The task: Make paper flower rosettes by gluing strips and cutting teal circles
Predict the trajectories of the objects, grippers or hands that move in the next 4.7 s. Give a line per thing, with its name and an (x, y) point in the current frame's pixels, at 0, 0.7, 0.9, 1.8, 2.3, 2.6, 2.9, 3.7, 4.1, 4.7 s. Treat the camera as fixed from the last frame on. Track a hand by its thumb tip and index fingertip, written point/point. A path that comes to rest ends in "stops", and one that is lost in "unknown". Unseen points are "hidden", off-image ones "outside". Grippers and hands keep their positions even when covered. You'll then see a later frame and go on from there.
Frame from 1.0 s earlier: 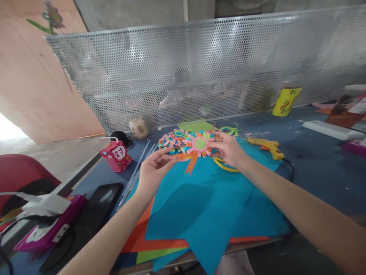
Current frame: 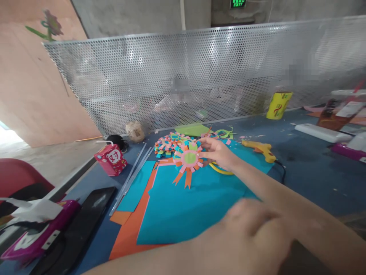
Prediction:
pink paper rosette with green center and orange tails: (190, 158) (190, 171) (189, 176) (190, 183) (191, 179) (188, 171) (187, 171) (185, 170) (185, 166) (185, 166)
left hand: outside/(294, 220) (179, 163)/(173, 146) (178, 166)/(174, 148) (176, 172)/(167, 147) (161, 160)/(163, 146) (162, 157)/(159, 151) (173, 164)/(170, 155) (172, 163)/(173, 158) (184, 170)/(179, 162) (177, 165)/(172, 160)
right hand: (197, 156)/(197, 144) (195, 162)/(190, 150) (194, 166)/(186, 152) (194, 173)/(185, 160) (195, 170)/(185, 157) (193, 164)/(188, 151) (192, 164)/(189, 151) (188, 172)/(188, 154) (187, 168)/(189, 154) (184, 171)/(192, 164)

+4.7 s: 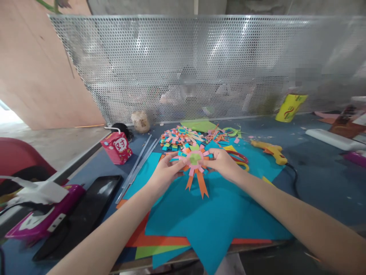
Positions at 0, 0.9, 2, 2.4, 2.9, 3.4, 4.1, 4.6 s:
pink paper rosette with green center and orange tails: (195, 160) (195, 158) (193, 160) (186, 155) (195, 168) (194, 173) (195, 177) (195, 177)
left hand: (188, 158)/(181, 153) (186, 162)/(177, 153) (186, 161)/(177, 150) (180, 157)/(173, 151) (189, 168)/(184, 155) (186, 168)/(179, 154) (153, 161)/(148, 152) unknown
right hand: (195, 165)/(202, 158) (196, 162)/(199, 158) (195, 165)/(193, 161) (208, 149)/(205, 147) (225, 162)/(226, 158) (220, 154)/(224, 158) (222, 151)/(219, 154) (231, 144)/(230, 141)

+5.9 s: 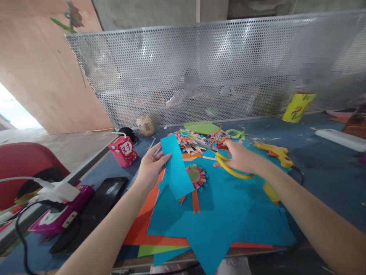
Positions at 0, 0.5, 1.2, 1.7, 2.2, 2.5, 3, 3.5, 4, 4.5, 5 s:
scissors with yellow and red handles: (222, 157) (217, 162) (216, 163) (215, 164) (215, 166) (214, 166) (214, 170) (213, 172) (213, 169) (215, 161) (215, 161)
long teal paper rectangle: (177, 167) (168, 172) (169, 178) (169, 178) (166, 186) (167, 187) (168, 194) (167, 194) (164, 188) (169, 191) (166, 199)
left hand: (173, 153)/(165, 142) (179, 159)/(159, 134) (182, 163)/(163, 135) (183, 165)/(160, 134) (185, 169)/(154, 132) (187, 171)/(156, 131) (186, 171)/(155, 136) (180, 158)/(162, 136) (172, 154)/(159, 135) (182, 168)/(181, 152) unknown
right hand: (215, 163)/(223, 152) (213, 174)/(214, 163) (213, 175)/(221, 170) (212, 176)/(223, 171) (214, 178)/(223, 173) (213, 181)/(224, 174) (210, 179)/(221, 177) (211, 183)/(222, 178) (210, 178)/(222, 175) (210, 165)/(223, 166) (210, 166)/(224, 166)

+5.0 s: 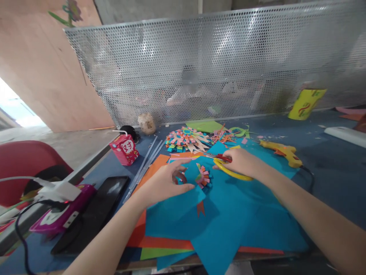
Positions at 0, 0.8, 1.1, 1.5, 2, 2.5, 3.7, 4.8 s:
scissors with yellow and red handles: (220, 160) (215, 165) (216, 161) (216, 159) (211, 164) (225, 150) (275, 122) (273, 123)
long teal paper rectangle: (171, 204) (165, 222) (153, 191) (155, 181) (160, 182) (166, 184) stops
small teal paper square: hidden hidden hidden hidden hidden hidden (256, 117) (252, 124)
right hand: (214, 166)/(229, 166) (207, 172)/(211, 165) (208, 168)/(212, 162) (208, 167)/(213, 159) (212, 168)/(209, 161) (220, 160)/(222, 154) (259, 123)/(266, 124) (259, 128)/(264, 129)

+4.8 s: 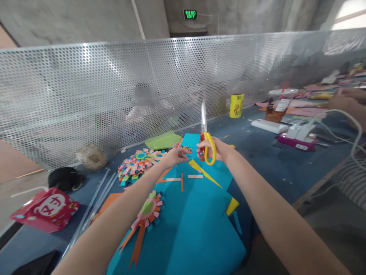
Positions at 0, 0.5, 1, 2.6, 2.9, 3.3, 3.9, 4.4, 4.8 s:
scissors with yellow and red handles: (206, 138) (200, 145) (195, 189) (194, 154) (203, 138) (197, 147) (194, 153) (190, 163) (184, 170)
small teal paper square: (191, 142) (186, 154) hidden (183, 164) (187, 141) (186, 152) (183, 163) (185, 175) (186, 184)
large teal paper sheet: (186, 222) (186, 222) (186, 222) (186, 222) (186, 222) (186, 222) (186, 222) (186, 222) (179, 231)
right hand: (196, 146)/(202, 144) (193, 157)/(198, 157) (207, 200)/(197, 189) (194, 170)/(195, 161) (192, 145)/(201, 143) (189, 145)/(185, 148) (183, 155)/(185, 160) (192, 174)/(193, 170) (186, 180)/(187, 177)

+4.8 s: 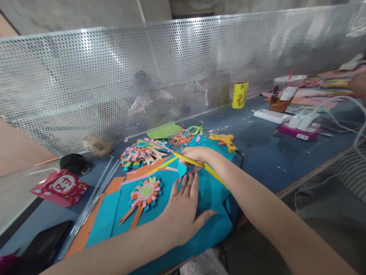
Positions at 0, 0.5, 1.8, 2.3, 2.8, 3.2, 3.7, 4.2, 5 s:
scissors with yellow and red handles: (180, 157) (180, 158) (179, 161) (181, 160) (175, 154) (165, 175) (166, 174) (166, 175) (164, 172)
small teal paper square: (182, 170) (182, 171) (180, 172) (177, 169) (164, 171) (122, 166) (113, 167) (123, 171) (120, 166)
large teal paper sheet: (174, 210) (174, 210) (173, 203) (172, 213) (168, 218) stops
left hand: (216, 212)/(199, 177) (216, 212)/(210, 181) (198, 228)/(211, 203) (175, 240)/(177, 200) (157, 175)/(157, 167) (118, 172)/(116, 176) (111, 173)/(110, 180) (127, 176)/(124, 186) (117, 173)/(117, 180)
right hand: (182, 166)/(183, 162) (178, 166)/(181, 165) (180, 169)/(179, 166) (183, 169)/(181, 164) (174, 169)/(172, 162) (158, 182)/(165, 174) (158, 183)/(167, 181) (158, 182)/(167, 182) (157, 182)/(170, 182)

